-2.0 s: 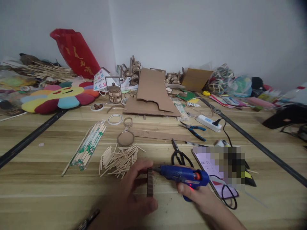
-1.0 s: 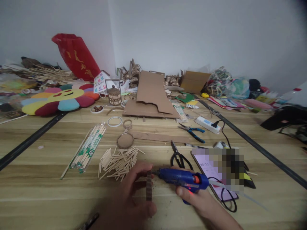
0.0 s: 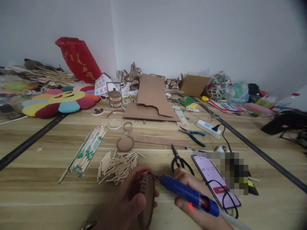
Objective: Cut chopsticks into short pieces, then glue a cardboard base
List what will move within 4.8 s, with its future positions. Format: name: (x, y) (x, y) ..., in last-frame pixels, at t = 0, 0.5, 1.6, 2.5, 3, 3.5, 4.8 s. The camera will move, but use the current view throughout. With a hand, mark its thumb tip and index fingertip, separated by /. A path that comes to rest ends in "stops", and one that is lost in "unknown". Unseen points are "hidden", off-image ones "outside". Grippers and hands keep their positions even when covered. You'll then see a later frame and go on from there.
blue hot glue gun: (189, 194) (190, 194) (189, 196) (191, 197) (193, 200) (194, 201) (195, 202)
round cardboard tray with ribbed rim: (147, 199) (149, 197) (149, 200) (149, 202) (151, 202) (151, 204) (151, 205)
left hand: (143, 196)/(150, 170) (147, 206)/(150, 171) (149, 205)/(151, 173) (149, 216)/(150, 177) (152, 229)/(151, 179) outside/(151, 182) (147, 186)/(155, 182)
right hand: (178, 203)/(181, 197) (179, 204)/(181, 197) (177, 205)/(185, 199) (179, 209)/(188, 200) (181, 214)/(189, 202) (185, 218)/(188, 203) (185, 220)/(189, 206)

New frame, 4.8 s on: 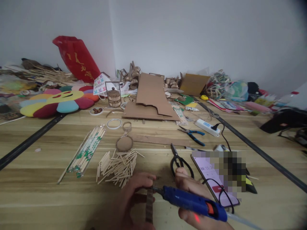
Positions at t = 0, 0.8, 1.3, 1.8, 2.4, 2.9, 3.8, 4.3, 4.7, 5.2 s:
blue hot glue gun: (194, 202) (193, 183) (196, 183) (197, 191) (216, 212) (186, 168) (182, 166) (182, 167) (186, 172) (192, 179)
round cardboard tray with ribbed rim: (149, 205) (146, 203) (147, 206) (150, 209) (152, 211) (150, 203) (153, 195) stops
round cardboard tray with white label: (124, 144) (124, 144) (124, 144) (124, 144) (124, 144) (124, 144) (124, 144) (127, 141) (145, 157) (165, 196)
left hand: (145, 186)/(154, 182) outside/(148, 188) (147, 229)/(149, 188) (147, 220)/(148, 187) (151, 205)/(151, 184) (155, 205)/(153, 179) (164, 219)/(159, 176) (134, 144)/(125, 139) (147, 166)/(147, 139) (150, 202)/(167, 175)
right hand: (183, 220)/(188, 205) (195, 200)/(173, 185) (193, 197)/(175, 178) (181, 199)/(187, 200) (204, 220)/(200, 211) (177, 172)/(175, 166) (171, 168)/(171, 168) (170, 170)/(171, 171) unknown

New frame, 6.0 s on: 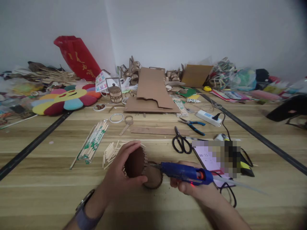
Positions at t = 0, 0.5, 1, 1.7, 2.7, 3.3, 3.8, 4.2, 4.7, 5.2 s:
blue hot glue gun: (186, 173) (180, 174) (179, 173) (177, 174) (178, 176) (179, 178) (179, 179) (183, 179) (186, 175) (189, 174)
round cardboard tray with white label: (135, 163) (135, 165) (135, 165) (135, 168) (135, 169) (134, 169) (134, 171) (132, 171) (138, 168) (145, 174)
left hand: (146, 177)/(140, 145) (146, 176)/(141, 150) (142, 172)/(141, 154) (142, 172)/(141, 156) (142, 173)/(141, 158) (141, 174)/(139, 159) (143, 182)/(137, 161) (143, 189)/(130, 154) (143, 180)/(138, 152) (148, 190)/(147, 157)
right hand: (177, 189)/(174, 183) (173, 187)/(172, 170) (172, 186)/(174, 185) (168, 187)/(173, 186) (168, 188)/(168, 184) (170, 191)/(171, 191) (173, 194)/(173, 191) (181, 198)/(166, 182) (185, 189)/(169, 182) (172, 184)/(168, 173)

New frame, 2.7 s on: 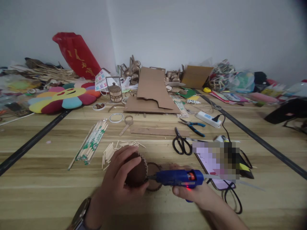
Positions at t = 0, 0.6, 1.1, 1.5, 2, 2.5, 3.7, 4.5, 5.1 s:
blue hot glue gun: (180, 178) (181, 180) (181, 181) (185, 181) (188, 178) (192, 176) (178, 177) (179, 177) (185, 173)
round cardboard tray with white label: (137, 171) (136, 172) (136, 174) (135, 174) (140, 170) (146, 176) (152, 191) (153, 193) (152, 189)
left hand: (143, 175)/(143, 160) (142, 176)/(141, 161) (144, 184)/(139, 163) (145, 192)/(131, 156) (145, 183)/(140, 154) (150, 193)/(149, 158) (150, 177)/(157, 169) (150, 174)/(162, 173) (146, 166)/(161, 171)
right hand: (171, 191)/(169, 186) (172, 194)/(173, 193) (176, 197)/(175, 194) (184, 201)/(168, 184) (187, 192)/(171, 184) (175, 187)/(170, 175) (160, 180)/(164, 174) (161, 182)/(163, 174) (168, 175)/(167, 168)

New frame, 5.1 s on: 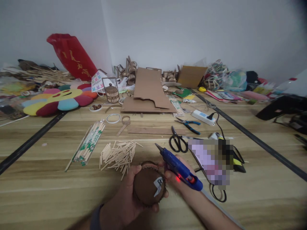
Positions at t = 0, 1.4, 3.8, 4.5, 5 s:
blue hot glue gun: (180, 169) (174, 164) (242, 209) (212, 182) (182, 170)
round cardboard tray with ribbed rim: (148, 165) hidden (150, 177) (149, 171) (148, 168)
round cardboard tray with white label: (149, 186) (150, 170) (141, 140) stops
left hand: (143, 164)/(158, 168) (157, 174)/(155, 168) (151, 191)/(153, 168) (147, 186)/(153, 163) (144, 180)/(152, 159)
right hand: (164, 171)/(163, 165) (160, 168)/(165, 169) (232, 215)/(225, 205) (206, 194)/(200, 183) (180, 180)/(178, 183)

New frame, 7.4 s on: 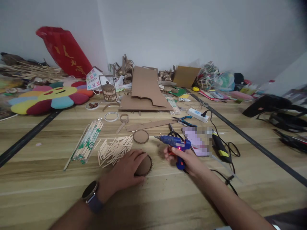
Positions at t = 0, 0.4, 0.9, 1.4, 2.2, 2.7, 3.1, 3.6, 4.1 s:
blue hot glue gun: (176, 143) (177, 156) (175, 164) (173, 167) (174, 165) (173, 166) stops
round cardboard tray with ribbed rim: (143, 165) (142, 161) (141, 160) (140, 158) (143, 164) (141, 161) stops
left hand: (143, 179)/(147, 156) (148, 171)/(144, 150) (148, 171)/(141, 149) (147, 167)/(141, 148) (142, 175)/(146, 154) (145, 170)/(144, 152) stops
right hand: (170, 149)/(167, 150) (173, 163)/(169, 167) (170, 173)/(170, 172) (169, 174)/(167, 164) (170, 175)/(171, 169) (167, 174)/(174, 173) (167, 174)/(175, 174) stops

